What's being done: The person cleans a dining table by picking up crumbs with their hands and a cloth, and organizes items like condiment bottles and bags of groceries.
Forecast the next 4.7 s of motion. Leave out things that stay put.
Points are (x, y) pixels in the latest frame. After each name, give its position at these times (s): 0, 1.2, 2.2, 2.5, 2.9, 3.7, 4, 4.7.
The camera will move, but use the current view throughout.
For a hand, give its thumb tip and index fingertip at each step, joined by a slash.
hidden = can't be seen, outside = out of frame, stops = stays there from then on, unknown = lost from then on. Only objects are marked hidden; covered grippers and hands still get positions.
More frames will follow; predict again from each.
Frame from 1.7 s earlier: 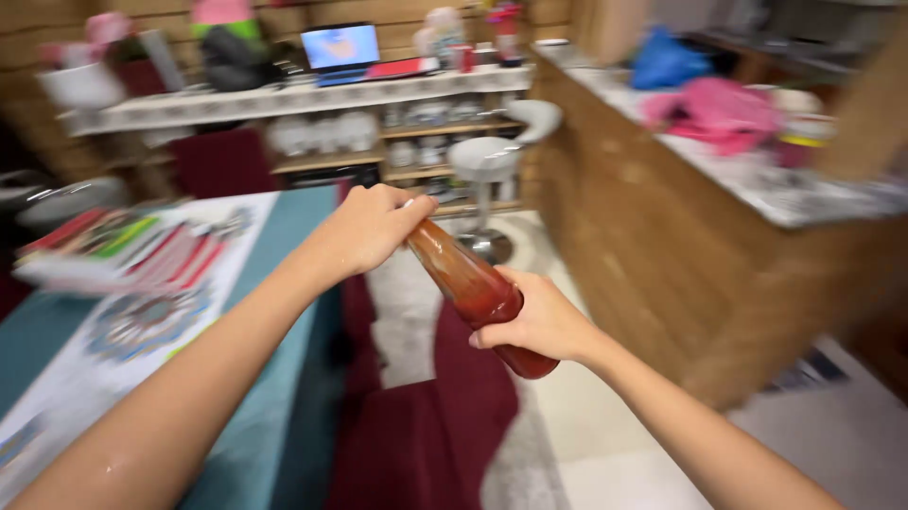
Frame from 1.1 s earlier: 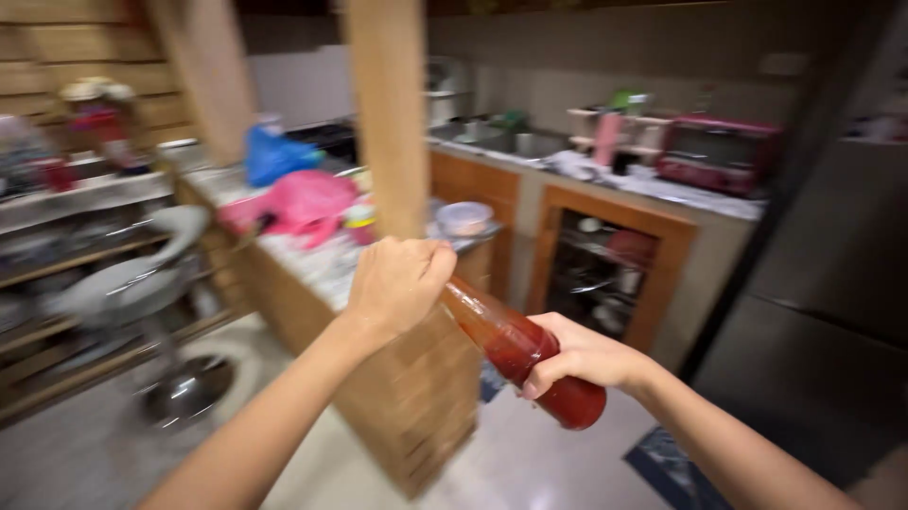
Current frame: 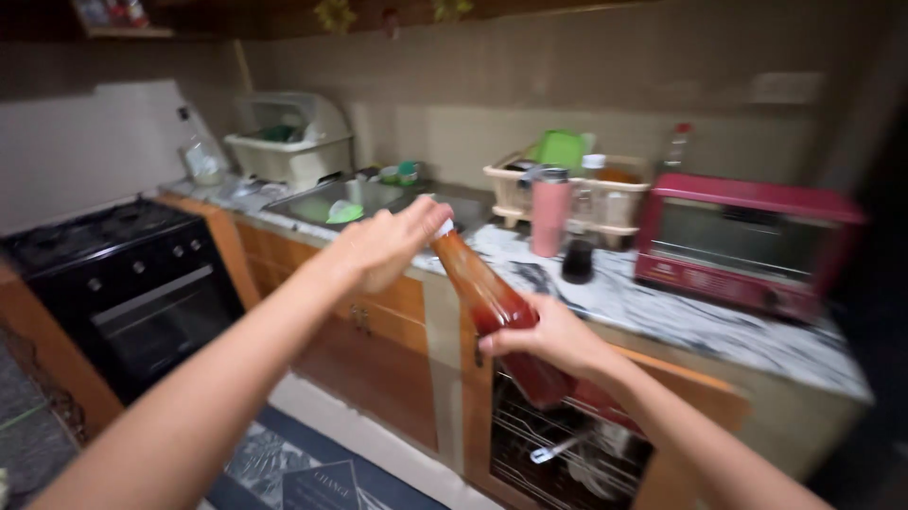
ketchup bottle with white cap: (497, 312) (276, 128) (242, 26) outside outside (268, 0) outside outside
small jar with red lid: hidden (230, 23) (230, 23) hidden hidden hidden hidden (247, 14)
left hand: (415, 239)/(447, 205) (236, 127)/(235, 165) (255, 65)/(240, 56) (262, 26)/(248, 15) (276, 16)/(262, 14) (274, 23)/(272, 20) (274, 16)/(274, 9) (260, 21)/(258, 19)
right hand: (489, 347)/(487, 325) (271, 154)/(278, 144) (239, 36)/(247, 38) (267, 16)/(265, 2) (285, 22)/(279, 2) (281, 25)/(284, 16) (280, 19)/(282, 21) (266, 27)/(269, 25)

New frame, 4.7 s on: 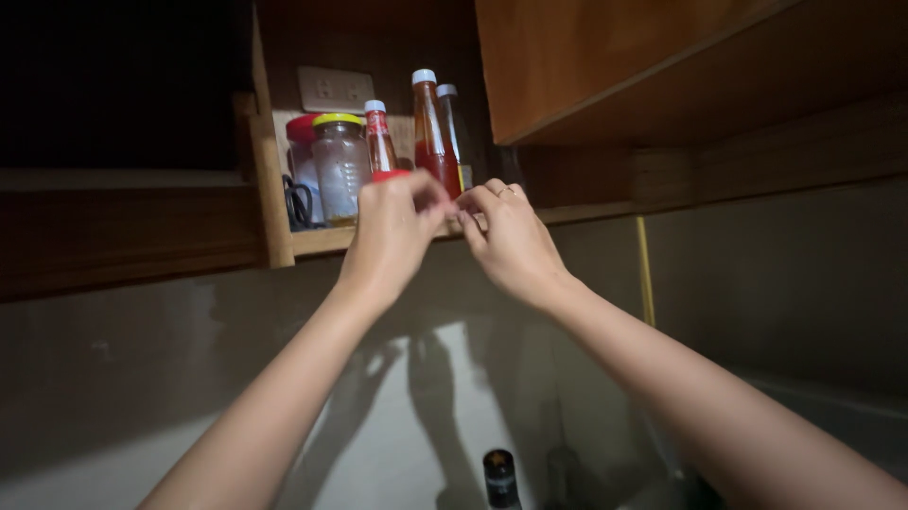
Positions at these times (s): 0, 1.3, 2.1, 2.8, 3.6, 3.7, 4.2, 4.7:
clear glass bottle with black cap: (501, 482) outside outside outside outside outside outside outside
small jar with red lid: (392, 191) (269, 171) hidden hidden hidden hidden hidden hidden
left hand: (451, 201)/(442, 199) (399, 412)/(394, 399) (413, 413)/(400, 414) (400, 406)/(382, 418) (401, 404)/(387, 415) (404, 403)/(383, 415) (398, 399)/(374, 415) (386, 417)/(358, 426)
right hand: (462, 217)/(464, 209) (383, 455)/(403, 433) (386, 466)/(423, 460) (383, 464)/(413, 454) (382, 468)/(418, 471) (383, 468)/(413, 475) (376, 471)/(397, 469) (369, 480)/(375, 458)

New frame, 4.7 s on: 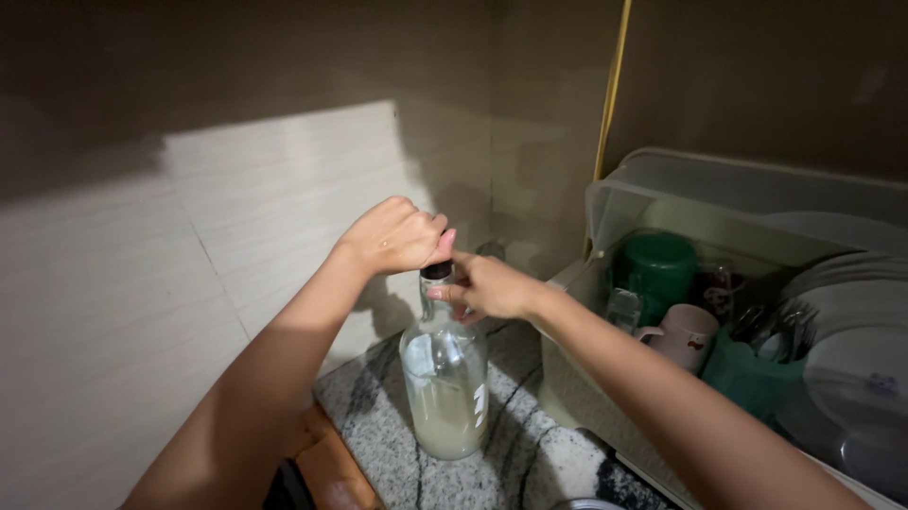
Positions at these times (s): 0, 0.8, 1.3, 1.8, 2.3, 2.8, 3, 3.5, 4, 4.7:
clear glass bottle with black cap: (444, 368) (376, 305) (337, 277) hidden hidden hidden hidden hidden hidden hidden
white bowl: (585, 504) (585, 504) outside outside outside hidden hidden hidden hidden hidden
left hand: (452, 235)/(420, 238) (368, 313)/(354, 261) (566, 465)/(562, 435) outside/(747, 504) outside outside unknown
right hand: (430, 294)/(435, 272) (423, 347)/(418, 322) (578, 417)/(568, 408) outside outside unknown

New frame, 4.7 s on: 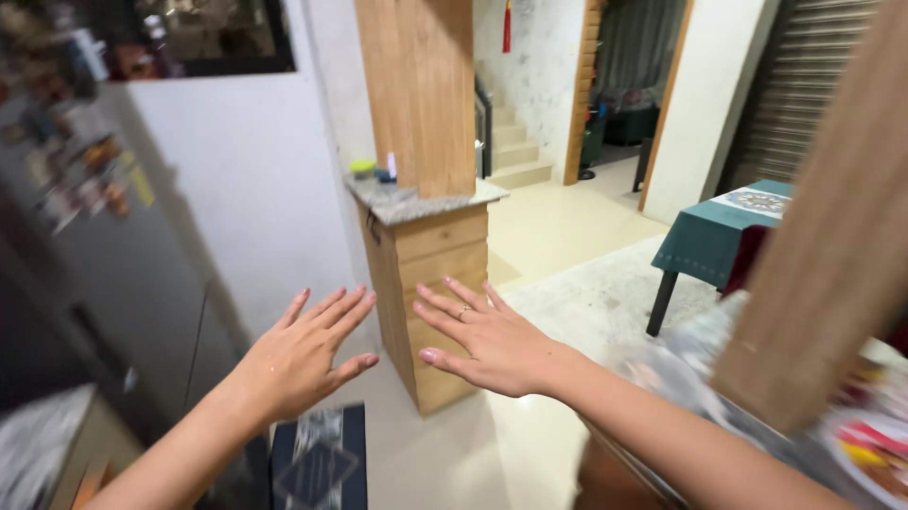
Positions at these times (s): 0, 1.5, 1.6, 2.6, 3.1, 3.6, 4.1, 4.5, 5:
clear plastic bag of scraps: hidden (746, 116) (746, 116) (849, 208) (846, 223) stops
left hand: (368, 361)/(372, 295) (592, 149)/(609, 128) (622, 146)/(638, 125) (801, 219)/(809, 209) (817, 253)/(817, 257) (778, 305)/(779, 314) (744, 312)/(760, 313) (743, 316)/(763, 315) (729, 310)/(732, 308)
right hand: (425, 359)/(419, 304) (634, 157)/(644, 147) (658, 155)/(669, 146) (848, 222)/(863, 224) (836, 245)/(849, 249) (795, 292)/(802, 300) (756, 311)/(767, 319) (743, 320)/(758, 327) (741, 325)/(754, 331)

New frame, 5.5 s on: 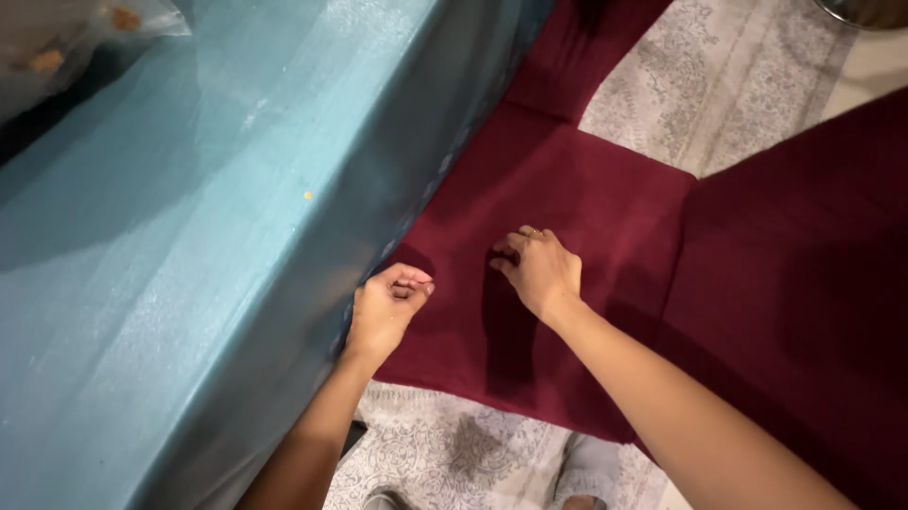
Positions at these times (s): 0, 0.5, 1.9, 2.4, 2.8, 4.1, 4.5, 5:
clear plastic bag of scraps: (71, 54) (71, 54) (119, 1) (202, 40) (209, 53) outside outside outside
lime green cloth: outside outside outside outside outside outside (102, 21) outside
left hand: (428, 288)/(427, 281) (450, 272)/(450, 264) outside outside outside outside outside outside
right hand: (499, 261)/(502, 249) (491, 223)/(497, 218) outside outside outside outside (201, 106)/(146, 51) outside

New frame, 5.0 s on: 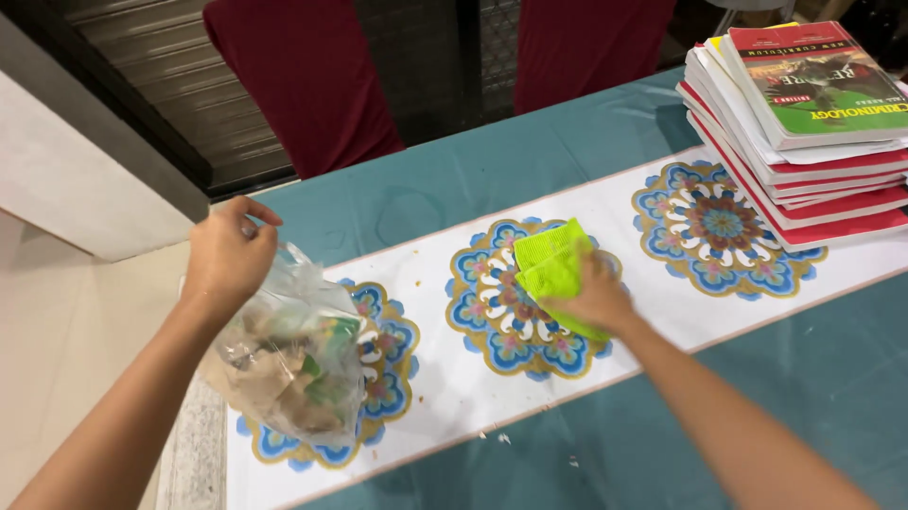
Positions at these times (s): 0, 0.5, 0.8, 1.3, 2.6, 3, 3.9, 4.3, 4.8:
clear plastic bag of scraps: (288, 357) (328, 261) (317, 245) (257, 267) (139, 328) (157, 376) (168, 323) (317, 236) (328, 222)
lime green cloth: (560, 276) (546, 211) (566, 185) (440, 209) (358, 228) (291, 319) (410, 254) (440, 266) (435, 321)
left hand: (262, 232)/(270, 224) (301, 190)/(303, 182) (285, 169)/(290, 162) (213, 186)/(217, 181) (89, 264)/(89, 259) (132, 297)/(134, 287) (193, 243)/(182, 227) (285, 170)/(289, 155) (355, 202)/(344, 171)
right hand: (547, 302)/(580, 245) (557, 222)/(580, 200) (545, 218)/(566, 184) (455, 217)/(447, 201) (369, 240)/(363, 224) (327, 341)/(298, 338) (412, 256)/(414, 241) (457, 256)/(449, 251) (448, 325)/(430, 312)

